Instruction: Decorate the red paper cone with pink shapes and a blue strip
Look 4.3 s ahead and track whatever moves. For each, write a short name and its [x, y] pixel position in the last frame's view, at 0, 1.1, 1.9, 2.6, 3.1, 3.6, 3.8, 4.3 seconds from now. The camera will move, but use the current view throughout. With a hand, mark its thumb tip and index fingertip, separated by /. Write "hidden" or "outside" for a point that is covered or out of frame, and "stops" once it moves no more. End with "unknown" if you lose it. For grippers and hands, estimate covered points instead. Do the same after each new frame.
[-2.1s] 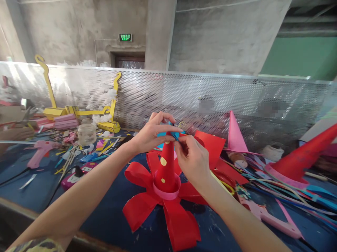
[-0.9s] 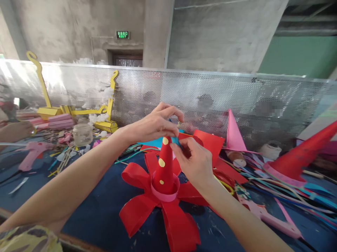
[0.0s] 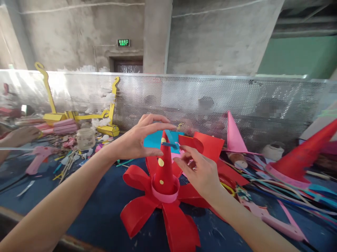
blue paper strip: [172, 141] [170, 137] [169, 136] [167, 133] stops
left hand: [164, 153]/[176, 130] [163, 150]/[166, 143] [152, 145]/[155, 141] [164, 138]/[166, 140] [150, 132]/[150, 126] [162, 151]/[162, 145] [164, 145]/[166, 147] [165, 144]/[166, 146]
right hand: [176, 158]/[179, 150] [176, 152]/[175, 150] [178, 151]/[175, 147] [170, 138]/[170, 141] [179, 145]/[176, 141] [170, 147]/[167, 144] [172, 146]/[168, 144] [173, 145]/[168, 147]

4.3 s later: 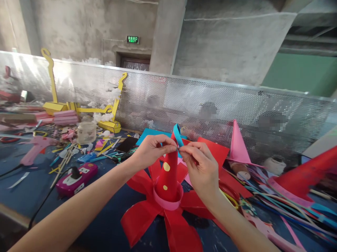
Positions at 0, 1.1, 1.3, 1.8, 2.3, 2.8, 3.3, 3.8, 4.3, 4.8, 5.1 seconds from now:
left hand: [176, 148]/[176, 151] [180, 148]/[180, 152] [181, 148]/[181, 153] [179, 159]/[181, 149] [179, 158]/[176, 152] [175, 153]/[178, 153] [173, 150]/[179, 147] [174, 152]/[178, 151] [173, 150]/[178, 152] [173, 148]/[177, 147] [173, 146]/[176, 144]
right hand: [185, 151]/[179, 152] [184, 155]/[191, 156] [185, 155]/[191, 156] [185, 155]/[190, 153] [188, 159]/[191, 157] [186, 155]/[188, 153] [185, 155]/[184, 149] [183, 151]/[182, 149] [184, 151]/[178, 145] [185, 149]/[179, 148] [185, 149]/[180, 149]

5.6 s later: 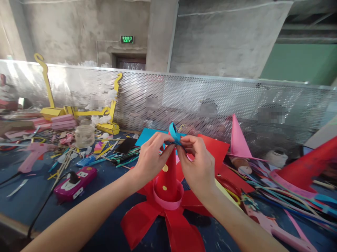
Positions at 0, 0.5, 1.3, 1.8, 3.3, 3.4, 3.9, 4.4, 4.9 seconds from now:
left hand: [170, 145]/[173, 144] [170, 147]/[174, 142] [175, 149]/[179, 148] [175, 149]/[180, 146] [176, 145]/[177, 147] [176, 145]/[176, 144] [177, 148]/[174, 117] [180, 148]/[180, 133] [179, 146]/[177, 134]
right hand: [181, 146]/[181, 142] [182, 146]/[185, 144] [184, 147]/[187, 146] [183, 146]/[187, 145] [182, 149]/[186, 144] [183, 149]/[187, 144] [185, 148]/[188, 144] [180, 148]/[186, 139] [183, 144]/[185, 136]

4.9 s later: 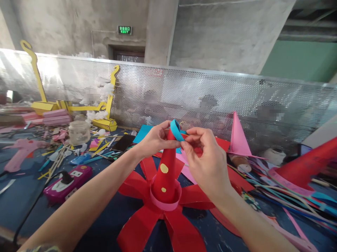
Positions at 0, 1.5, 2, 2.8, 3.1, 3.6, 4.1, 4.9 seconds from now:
red paper cone with yellow dots and petal base: [166, 185] [169, 190] [169, 191] [167, 188] [166, 185] [172, 184] [177, 188] [175, 189]
blue paper strip: [176, 132] [176, 137] [176, 138] [176, 137] [175, 136] [181, 133] [185, 137] [192, 130]
left hand: [182, 145]/[179, 132] [170, 148]/[166, 140] [170, 153]/[172, 154] [169, 153]/[166, 150] [165, 150]/[165, 153] [152, 157]/[148, 165] [168, 163]/[160, 143] [183, 176]/[181, 153]
right hand: [186, 143]/[188, 135] [185, 155]/[188, 151] [185, 152]/[183, 155] [172, 165]/[175, 152] [164, 168]/[168, 157] [168, 166]/[175, 152] [173, 171]/[179, 152] [177, 162]/[188, 163]

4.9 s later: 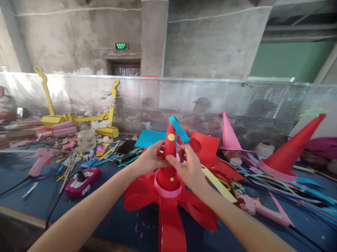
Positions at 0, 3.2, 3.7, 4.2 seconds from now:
red paper cone with yellow dots and petal base: [169, 174] [164, 158] stops
blue paper strip: [179, 129] [167, 114] [173, 115] [166, 114]
left hand: [174, 164]/[173, 147] [167, 146]/[162, 137] stops

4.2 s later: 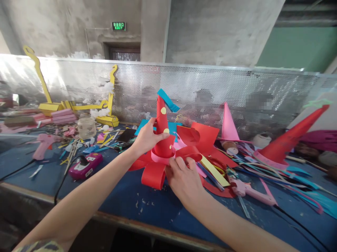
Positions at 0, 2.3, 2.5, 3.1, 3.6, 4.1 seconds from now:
red paper cone with yellow dots and petal base: [163, 146] [159, 131] [156, 128] [163, 139] [166, 149] [174, 144]
blue paper strip: [168, 101] [157, 88] [154, 88] [167, 102] [178, 113] [200, 108]
left hand: [169, 134]/[163, 125] [161, 119]/[155, 111] [158, 118]/[153, 111] [167, 129]/[163, 123] [174, 140]/[169, 131] [156, 131]/[151, 137]
right hand: [170, 167]/[168, 171] [194, 201]/[191, 211] [169, 171]/[170, 172] unknown

